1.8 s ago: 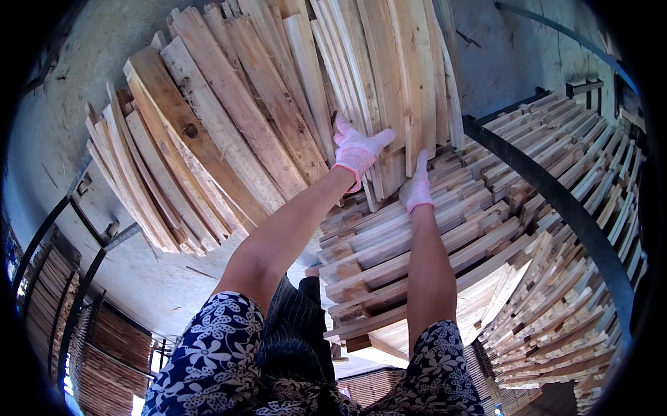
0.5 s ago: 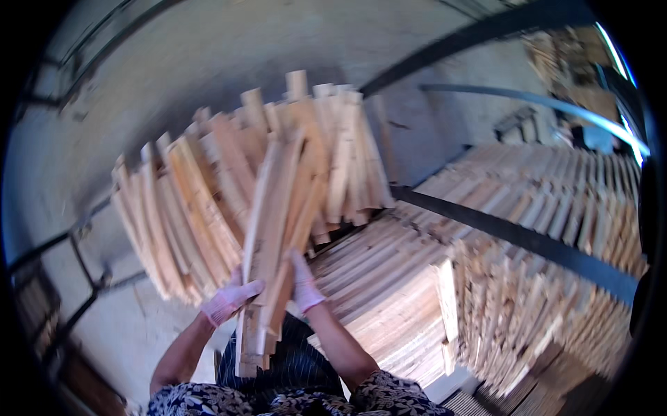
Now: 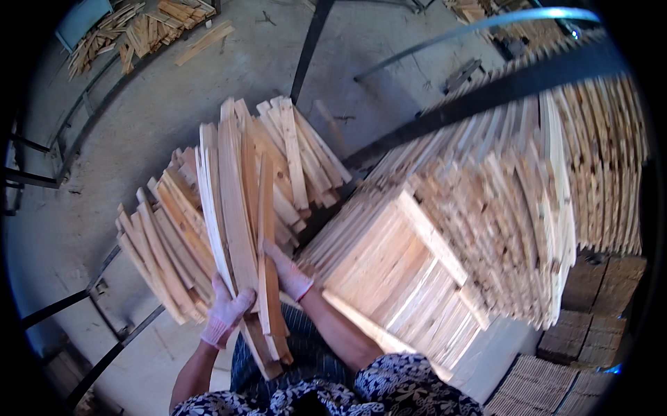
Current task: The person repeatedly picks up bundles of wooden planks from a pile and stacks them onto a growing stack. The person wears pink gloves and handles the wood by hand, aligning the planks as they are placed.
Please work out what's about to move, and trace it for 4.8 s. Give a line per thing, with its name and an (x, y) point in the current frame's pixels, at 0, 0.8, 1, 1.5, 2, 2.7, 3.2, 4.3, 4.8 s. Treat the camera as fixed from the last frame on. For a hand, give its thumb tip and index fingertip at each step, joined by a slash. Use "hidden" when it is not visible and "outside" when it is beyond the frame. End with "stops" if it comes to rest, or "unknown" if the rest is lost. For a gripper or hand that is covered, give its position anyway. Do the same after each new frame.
bundle of wooden planks: (242, 229) (407, 290) (403, 278) (401, 278) hidden hidden hidden hidden hidden
brown wooden plank: hidden hidden (422, 312) (426, 303) (441, 315) (452, 317) stops
pale wooden plank: hidden hidden hidden hidden (407, 275) (427, 296) (418, 300) (436, 305) (436, 305)
orange-brown wooden plank: hidden hidden hidden hidden (385, 294) (385, 294) (385, 294) (410, 293) (413, 294)
light wooden plank: hidden hidden hidden hidden (388, 288) (388, 288) (383, 277) (394, 277) (375, 272)
cream wooden plank: hidden hidden hidden hidden (372, 242) (357, 247) (377, 257) stops
left hand: (252, 294)/(223, 267) (386, 323)/(365, 286) (390, 311)/(366, 275) (381, 311)/(363, 285) (329, 288)/(320, 264) (346, 258)/(336, 229) (378, 290)/(382, 261) (386, 286)/(393, 258) (379, 272)/(387, 247)
right hand: (268, 242)/(248, 245) (405, 306)/(395, 297) (405, 307)/(408, 302) (393, 305)/(418, 295) (410, 329)/(433, 318) (409, 304)/(437, 295) (400, 305)/(424, 294) (396, 279)/(416, 274) (396, 281)/(414, 274)

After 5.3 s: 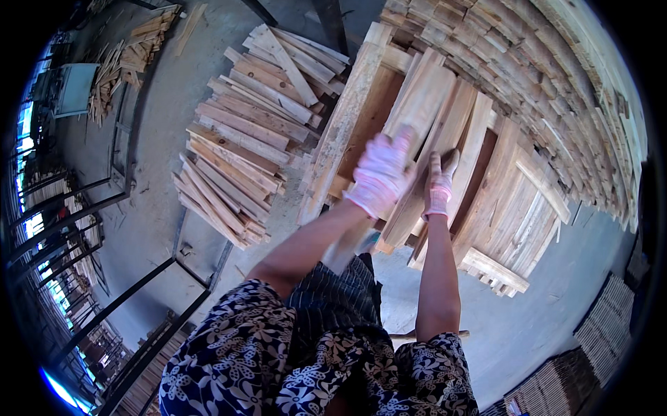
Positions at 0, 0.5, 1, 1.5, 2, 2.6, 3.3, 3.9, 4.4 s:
brown wooden plank: (490, 187) (490, 187) (490, 187) (490, 187) (490, 187) (490, 187) (477, 181) (487, 194) (484, 201)
pale wooden plank: (464, 166) (464, 166) (464, 166) (464, 166) (462, 172) (399, 130) (376, 136) stops
orange-brown wooden plank: (432, 161) (428, 156) (383, 123) (385, 133) (375, 130) stops
light wooden plank: (394, 156) (360, 123) stops
narrow pale wooden plank: hidden hidden hidden hidden (422, 145) (406, 141) stops
left hand: (404, 164)/(397, 129) (359, 115)/(351, 86) (362, 112)/(351, 83) (360, 114)/(356, 82) (430, 150)/(429, 121) (333, 107)/(343, 89) (331, 135)/(310, 114) (328, 136)/(308, 111) (330, 128)/(309, 107)
right hand: (431, 152)/(451, 146) (419, 145)/(443, 139) (364, 121)/(396, 109) (383, 140)/(408, 119) (438, 183)/(467, 163) (386, 141)/(408, 124) (453, 194)/(474, 176) (465, 191)/(497, 180) (463, 195)/(490, 180)

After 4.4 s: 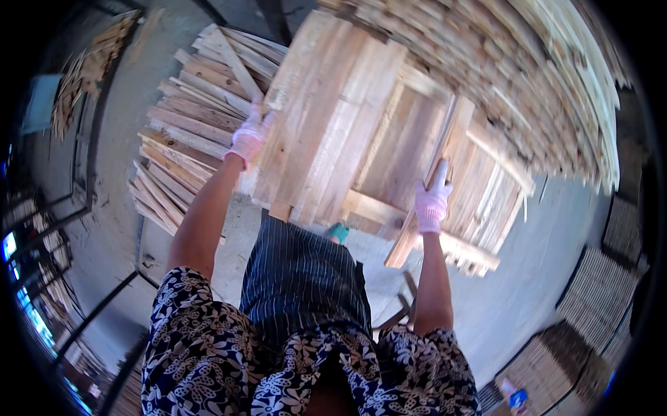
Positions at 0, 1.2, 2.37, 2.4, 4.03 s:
brown wooden plank: (438, 177) hidden hidden hidden (374, 138)
bundle of wooden planks: hidden (202, 146) (175, 149) (174, 149) (461, 195)
left hand: (274, 113)/(255, 94) (214, 177)/(219, 199) (180, 169)/(200, 166) (178, 169)/(198, 166) (435, 212)/(420, 181)
right hand: (416, 176)/(445, 159) (227, 149)/(248, 127) (180, 140)/(194, 146) (180, 143)/(193, 147) (447, 239)/(468, 216)

